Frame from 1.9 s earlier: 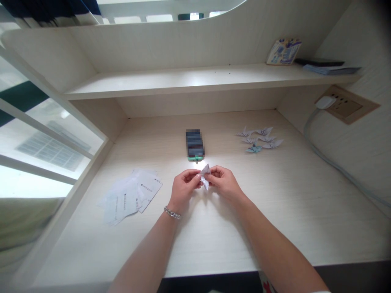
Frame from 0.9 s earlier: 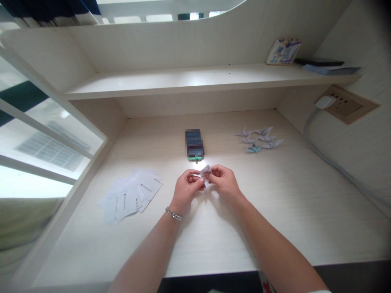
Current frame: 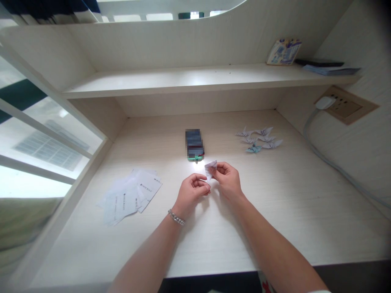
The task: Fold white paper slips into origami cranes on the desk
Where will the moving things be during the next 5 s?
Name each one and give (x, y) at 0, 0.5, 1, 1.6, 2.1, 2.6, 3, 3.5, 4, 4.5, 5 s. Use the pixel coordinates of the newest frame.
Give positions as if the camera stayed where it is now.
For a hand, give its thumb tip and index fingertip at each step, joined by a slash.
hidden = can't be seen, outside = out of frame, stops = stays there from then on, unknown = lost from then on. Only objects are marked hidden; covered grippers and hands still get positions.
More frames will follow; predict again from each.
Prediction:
left hand: (211, 187)/(207, 180) (210, 184)/(211, 187) (210, 184)/(210, 191) (208, 182)/(209, 185) (205, 180)/(206, 180) (205, 180)/(206, 182) (205, 179)/(206, 180) (205, 180)/(207, 179) (204, 177)/(204, 182) (204, 180)/(204, 179) (200, 178)/(202, 177)
right hand: (211, 168)/(212, 167) (211, 168)/(211, 168) (207, 170)/(209, 170) (209, 168)/(210, 169) (208, 169)/(209, 169) (206, 174)/(208, 168) (206, 173)/(208, 168) stops

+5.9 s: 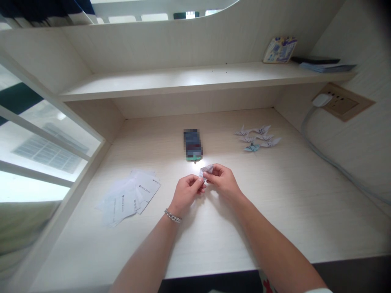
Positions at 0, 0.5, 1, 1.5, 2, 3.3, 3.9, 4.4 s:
partly folded white paper crane: (206, 172) (202, 180) (202, 182) (202, 173) (207, 174) (206, 191) (200, 177) (201, 176)
left hand: (204, 180)/(206, 185) (199, 179)/(200, 176) (198, 178)/(200, 175) (204, 179)/(203, 178) (204, 181)/(205, 183) (201, 183)/(202, 186) (193, 178)/(194, 182) (201, 181)/(200, 186)
right hand: (205, 175)/(205, 173) (205, 179)/(202, 174) (205, 178)/(203, 175) (205, 174)/(211, 174) (204, 176)/(206, 170) (206, 184)/(203, 187) (201, 177)/(201, 177) (202, 180)/(201, 174)

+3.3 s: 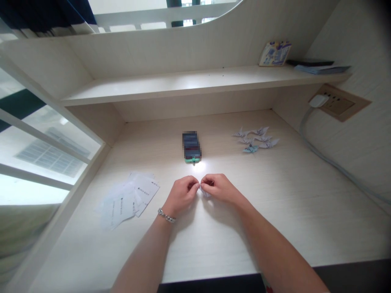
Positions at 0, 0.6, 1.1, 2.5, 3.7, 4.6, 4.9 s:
partly folded white paper crane: (205, 192) (199, 179) (200, 178) (202, 176) (201, 165) (194, 168) (197, 173)
left hand: (199, 185)/(201, 188) (192, 180)/(192, 184) (199, 183)/(198, 187) (197, 180)/(195, 188) (201, 172)/(197, 168) (193, 174)/(191, 169) (193, 178)/(196, 175)
right hand: (205, 185)/(202, 189) (199, 179)/(199, 179) (201, 181)/(199, 176) (211, 181)/(207, 171) (204, 168)/(204, 167) (197, 173)/(199, 169) (200, 177)/(198, 174)

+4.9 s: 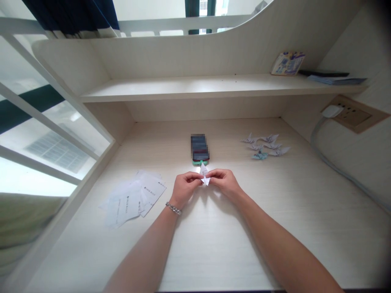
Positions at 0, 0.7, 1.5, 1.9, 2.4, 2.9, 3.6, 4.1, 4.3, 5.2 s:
left hand: (201, 181)/(204, 178) (204, 179)/(198, 176) (203, 177)/(196, 171) (201, 176)/(194, 169) (199, 174)/(191, 168) (202, 176)/(201, 175) (198, 172)/(199, 176) (206, 179)/(204, 178) (203, 175)/(202, 177) (202, 175)/(202, 176)
right hand: (208, 180)/(206, 177) (206, 177)/(209, 171) (205, 176)/(206, 169) (202, 180)/(203, 172) (201, 185)/(199, 179) (204, 178)/(205, 180) (202, 181)/(203, 179) (206, 174)/(205, 176) stops

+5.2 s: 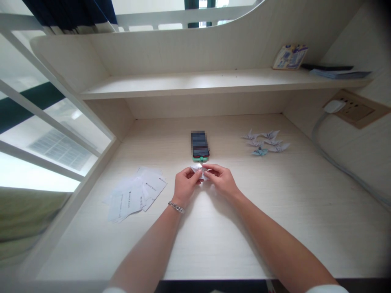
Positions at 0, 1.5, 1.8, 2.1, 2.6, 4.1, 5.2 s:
right hand: (205, 173)/(202, 167) (208, 171)/(209, 169) (208, 174)/(207, 172) (208, 173)/(207, 173) (205, 174)/(209, 172) (206, 173)/(207, 166) (203, 176)/(204, 176)

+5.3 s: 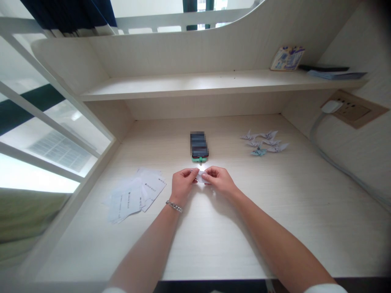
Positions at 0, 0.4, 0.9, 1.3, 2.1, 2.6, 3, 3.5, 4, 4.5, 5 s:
partly folded white paper crane: (200, 177) (202, 176) (201, 171) (202, 176) (206, 180) stops
left hand: (199, 170)/(199, 172) (200, 171)/(201, 172) (197, 170)/(194, 169) (203, 176)/(201, 173) (205, 178)/(205, 173) (207, 180)/(206, 177) (206, 181)/(206, 178) (206, 181)/(206, 179) (206, 182)/(207, 180) (206, 181)/(205, 178) (205, 178)/(206, 176)
right hand: (202, 176)/(203, 177) (203, 176)/(204, 177) (208, 170)/(208, 169) (204, 175)/(204, 175) (208, 176)/(207, 173) (209, 180)/(207, 176) (209, 181)/(207, 178) (210, 181)/(207, 178) (209, 177)/(208, 177) stops

